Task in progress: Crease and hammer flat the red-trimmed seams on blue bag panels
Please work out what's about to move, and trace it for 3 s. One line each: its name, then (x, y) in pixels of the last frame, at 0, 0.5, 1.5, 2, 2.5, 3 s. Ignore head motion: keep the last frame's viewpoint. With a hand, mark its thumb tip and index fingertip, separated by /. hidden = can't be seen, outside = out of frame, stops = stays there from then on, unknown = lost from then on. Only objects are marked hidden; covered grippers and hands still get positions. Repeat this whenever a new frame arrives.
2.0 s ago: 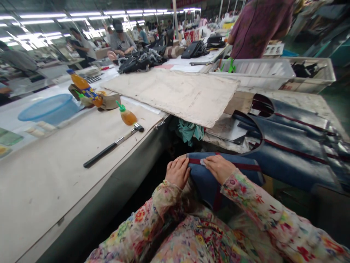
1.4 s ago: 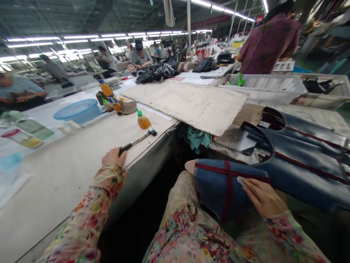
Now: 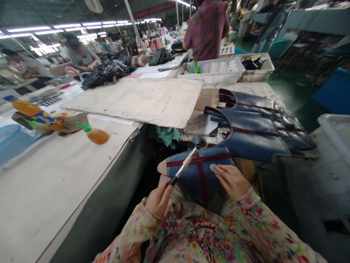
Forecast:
black-handled hammer: (181, 170) (193, 174) (179, 180) (168, 171) (86, 170) (82, 171)
small wooden-handled scraper: (215, 169) (216, 172) (217, 173) (216, 171) (194, 167) (195, 168)
left hand: (172, 188)/(175, 187) (183, 183)/(182, 187) (166, 195)/(167, 198) (158, 186)/(159, 188) (85, 176)/(81, 184) (116, 180)/(116, 174)
right hand: (218, 176)/(214, 168) (219, 177)/(215, 168) (220, 178)/(215, 169) (215, 176)/(214, 163) (198, 168)/(195, 161) (199, 170)/(195, 161)

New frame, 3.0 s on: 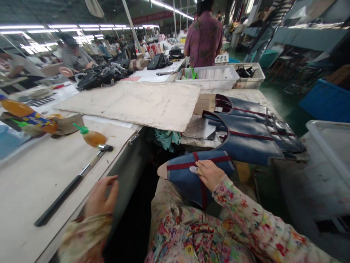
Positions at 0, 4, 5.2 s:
blue bag panel with red trim: (199, 176) outside outside
blue bag panel with red trim: (248, 137) (243, 130) (230, 122)
small wooden-handled scraper: (195, 171) (295, 120) hidden
left hand: (115, 184)/(115, 178) (199, 157)/(197, 148) (207, 118)/(208, 118)
right hand: (200, 173)/(195, 164) (265, 123)/(262, 130) unknown

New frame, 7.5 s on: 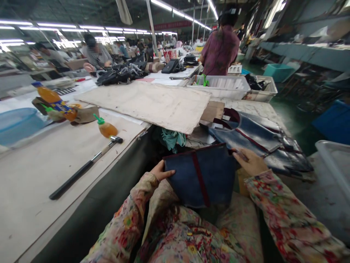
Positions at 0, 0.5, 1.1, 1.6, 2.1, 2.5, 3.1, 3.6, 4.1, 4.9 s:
small wooden-handled scraper: (240, 154) (237, 169) (242, 184) (241, 188) (243, 187) (248, 175) (240, 167) (227, 169) (206, 168) (206, 169)
left hand: (174, 171)/(172, 159) (175, 175)/(174, 168) (197, 199)/(200, 196) (216, 175)/(221, 168) (224, 177)/(225, 169) (238, 181)/(235, 168) (231, 178)/(229, 168) (216, 176)/(216, 167) (201, 174)/(202, 165) (194, 175)/(196, 167)
right hand: (235, 154)/(233, 150) (231, 169)/(230, 164) (238, 184)/(237, 179) (237, 187)/(234, 179) (239, 187)/(236, 176) (247, 177)/(247, 166) (240, 172)/(237, 163) (227, 171)/(224, 165) (206, 171)/(202, 164) (206, 171)/(202, 166)

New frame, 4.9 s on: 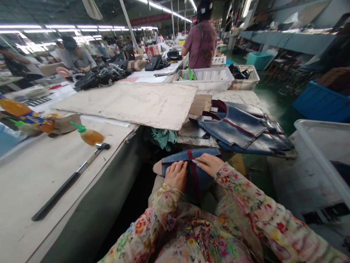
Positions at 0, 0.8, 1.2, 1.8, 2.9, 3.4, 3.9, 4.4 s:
small wooden-handled scraper: (197, 162) (193, 160) (195, 159) (180, 163) (192, 160) (198, 160) (201, 168) (197, 173)
left hand: (186, 170)/(187, 162) (191, 167)/(192, 162) (185, 169)/(187, 163) (174, 172)/(177, 163) (175, 170)/(175, 162) (187, 168)/(188, 160) (176, 167)/(181, 163) (192, 172)/(193, 162)
right hand: (197, 164)/(194, 161) (195, 162)/(191, 159) (196, 162)/(192, 157) (181, 165)/(177, 163) (194, 162)/(188, 159) (201, 163)/(196, 157) (201, 168)/(196, 162) (200, 172)/(194, 162)

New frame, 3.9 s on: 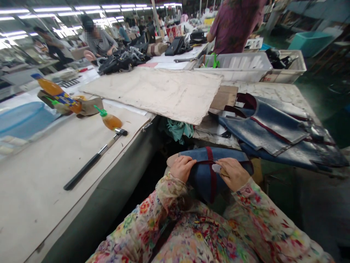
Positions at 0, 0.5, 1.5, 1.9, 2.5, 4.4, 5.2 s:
blue bag panel with red trim: (211, 169) (212, 166) (213, 171) (212, 173) (209, 167) (160, 39) (179, 109)
small wooden-handled scraper: (220, 170) (215, 176) (241, 173) (215, 171) (206, 174) hidden (192, 129)
left hand: (192, 164)/(197, 161) (209, 173)/(212, 162) (180, 170)/(183, 162) (190, 173)/(190, 163) (198, 171)/(200, 162) (93, 51)/(89, 43) (116, 118)/(105, 116)
right hand: (220, 171)/(215, 163) (219, 175)/(213, 163) (241, 175)/(239, 163) (216, 173)/(213, 163) (210, 173)/(205, 164) (146, 42)/(146, 33) (174, 130)/(175, 131)

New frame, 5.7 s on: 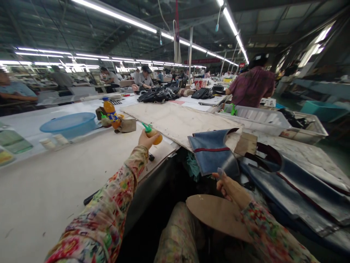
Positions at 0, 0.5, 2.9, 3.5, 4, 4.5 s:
blue bag panel with red trim: (214, 151) (214, 151) (206, 153) (201, 151) stops
glue squeeze bottle with green nozzle: (154, 137) (205, 197) hidden (195, 121) stops
small wooden-handled scraper: (223, 178) hidden (155, 146) stops
left hand: (160, 134)/(153, 130) (208, 200)/(210, 183) (187, 156)/(189, 163) (185, 152)/(185, 161) stops
right hand: (221, 172)/(212, 176) (204, 178)/(201, 173) unknown

